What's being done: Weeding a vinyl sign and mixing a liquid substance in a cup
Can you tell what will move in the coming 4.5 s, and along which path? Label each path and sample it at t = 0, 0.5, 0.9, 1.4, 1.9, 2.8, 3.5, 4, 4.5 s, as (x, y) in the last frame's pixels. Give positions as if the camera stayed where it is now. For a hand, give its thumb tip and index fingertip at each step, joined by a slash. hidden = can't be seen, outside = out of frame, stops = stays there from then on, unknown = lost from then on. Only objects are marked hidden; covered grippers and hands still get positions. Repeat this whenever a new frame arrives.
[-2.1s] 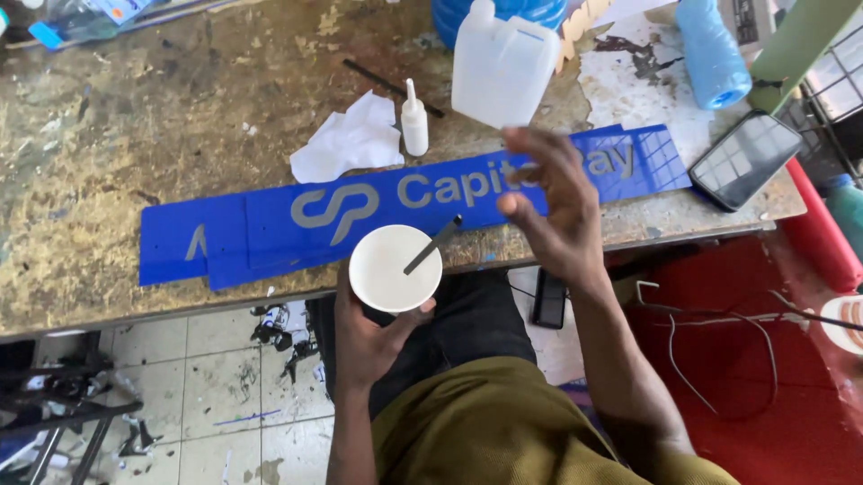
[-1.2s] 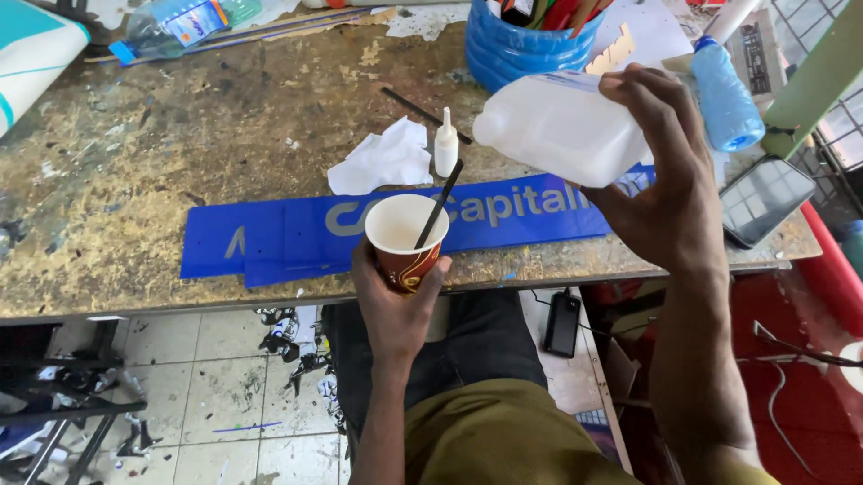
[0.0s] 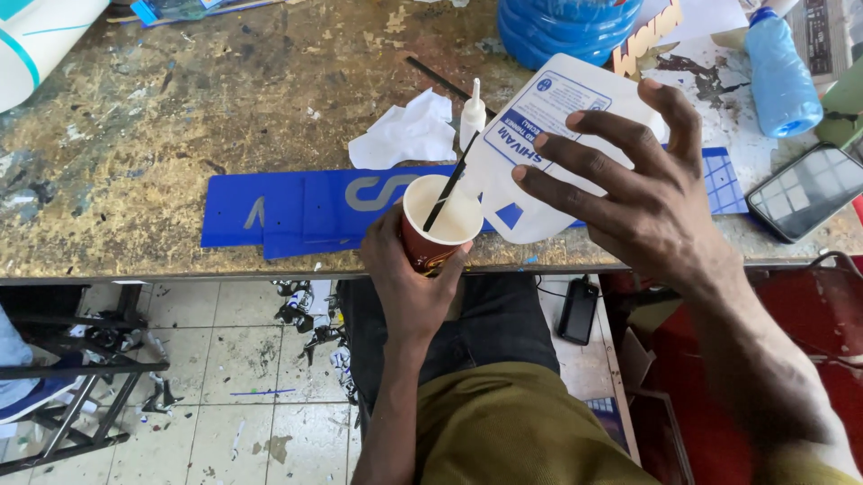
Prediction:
red paper cup with white interior: (440, 225) (437, 224) (433, 225) (424, 221) (420, 218) (452, 258) (462, 262) stops
translucent white plastic jug: (556, 145) (549, 161) (545, 160) (541, 156) (535, 173) (569, 94) stops
thin black stirring stick: (450, 183) (452, 190) (448, 188) (441, 179) (440, 176) (492, 253) (482, 269) (487, 264) (505, 242)
left hand: (468, 244)/(401, 206) (469, 245)/(401, 207) (468, 243)/(398, 208) (461, 239)/(389, 205) (459, 238)/(385, 203) (477, 282)/(428, 232) (482, 288)/(431, 234) (485, 291)/(436, 235) (487, 290)/(428, 236)
right hand: (550, 170)/(519, 167) (544, 180)/(508, 184) (543, 196)/(505, 191) (547, 172)/(506, 171) (552, 193)/(561, 137) (534, 216)/(549, 146) (489, 268)/(477, 267) (497, 255)/(486, 258) (507, 246)/(493, 253)

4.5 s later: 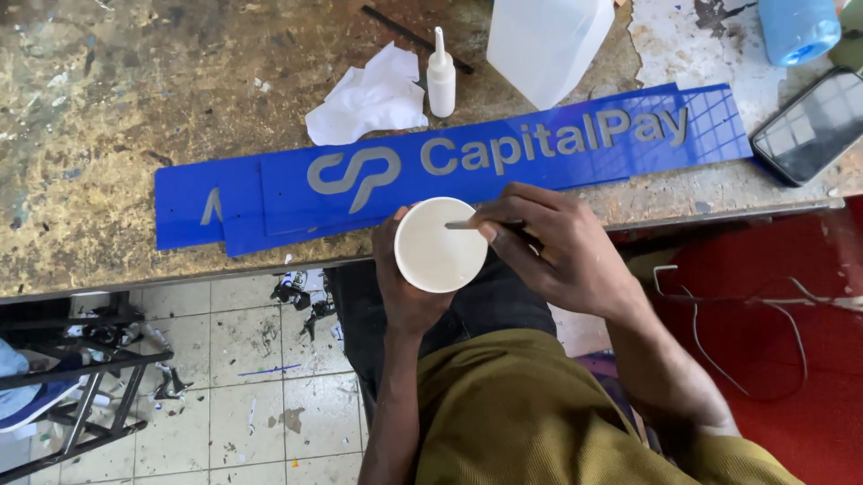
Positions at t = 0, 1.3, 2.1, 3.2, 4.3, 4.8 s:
thin black stirring stick: (479, 225) (473, 233) (451, 254) (467, 250) (450, 254) (444, 252)
right hand: (480, 229)/(466, 237) (465, 239)/(461, 246) (455, 242)/(452, 247) (468, 250)/(462, 252) (457, 248)/(454, 255) (457, 244)/(452, 252)

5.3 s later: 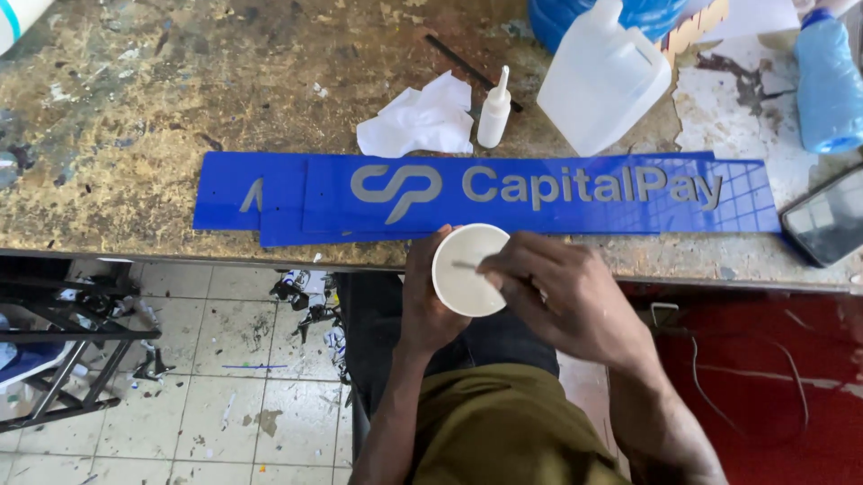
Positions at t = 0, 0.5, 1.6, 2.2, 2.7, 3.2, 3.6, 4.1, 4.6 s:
thin black stirring stick: (480, 268) (472, 272) (513, 245) (522, 242) (521, 250) (530, 245) (526, 251) (520, 276) (532, 245)
right hand: (495, 267)/(491, 275) (486, 262)/(481, 272) (511, 252)/(499, 258) (530, 241)/(515, 242) (537, 243)/(522, 254) (541, 244)/(521, 249) (536, 252)/(520, 259) (557, 274)/(521, 267) (551, 256)/(517, 254)

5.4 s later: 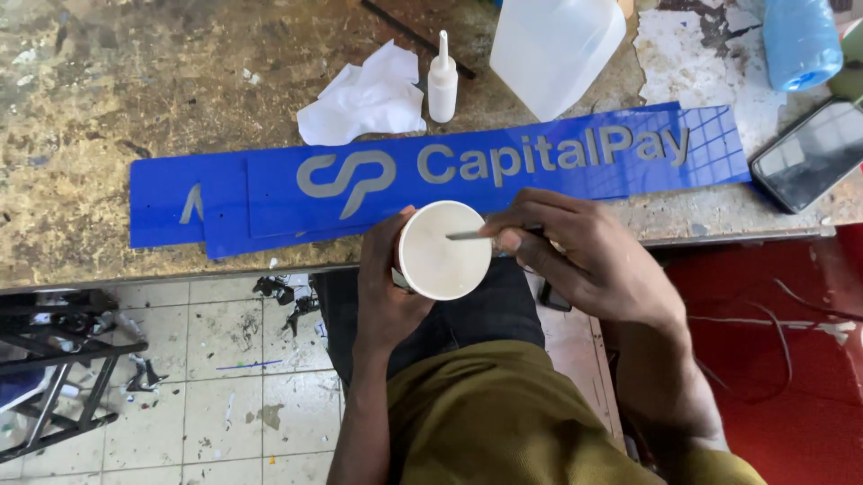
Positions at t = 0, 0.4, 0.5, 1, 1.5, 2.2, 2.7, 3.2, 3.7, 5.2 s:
red paper cup with white interior: (444, 251) (445, 244) (448, 252) (448, 248) (444, 254) (445, 248) (441, 253) (429, 240) (387, 214) (374, 211)
thin black stirring stick: (487, 234) (481, 240) (481, 237) (478, 242) (488, 239) (509, 228) (519, 231) (512, 229) (505, 233) (469, 218)
left hand: (441, 271)/(409, 218) (446, 269)/(411, 214) (448, 270)/(411, 214) (441, 270)/(414, 216) (438, 272)/(412, 218) (444, 265)/(409, 214) (440, 270)/(403, 217) (447, 273)/(391, 213) (424, 252)/(361, 199) (418, 256)/(357, 202)
right hand: (507, 251)/(476, 242) (506, 242)/(476, 243) (505, 233)/(478, 233) (505, 234)/(479, 234) (503, 259)/(475, 247) (554, 214)/(523, 220) (559, 233)/(525, 229) (571, 245)/(534, 236) (566, 263)/(540, 253) (532, 257)/(506, 233)

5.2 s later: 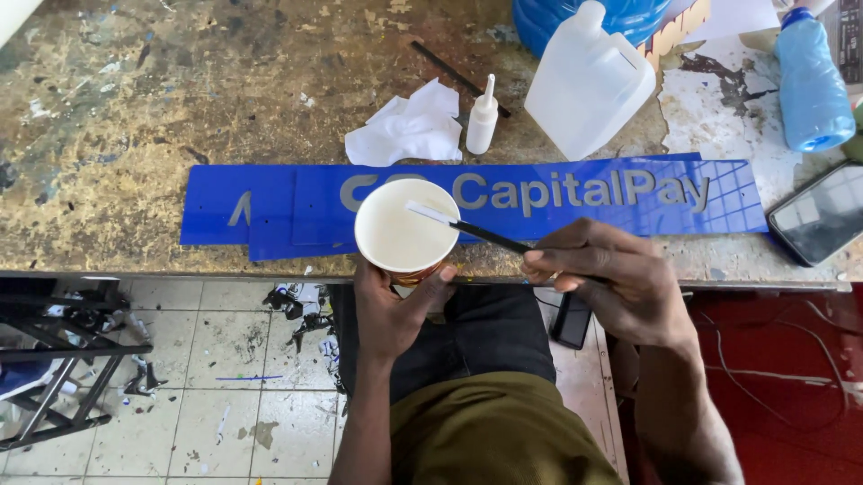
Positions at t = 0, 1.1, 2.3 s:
thin black stirring stick: (502, 241) (517, 220) (485, 234)
right hand: (560, 281)/(537, 257) (583, 205)/(562, 211) (539, 285)/(527, 276)

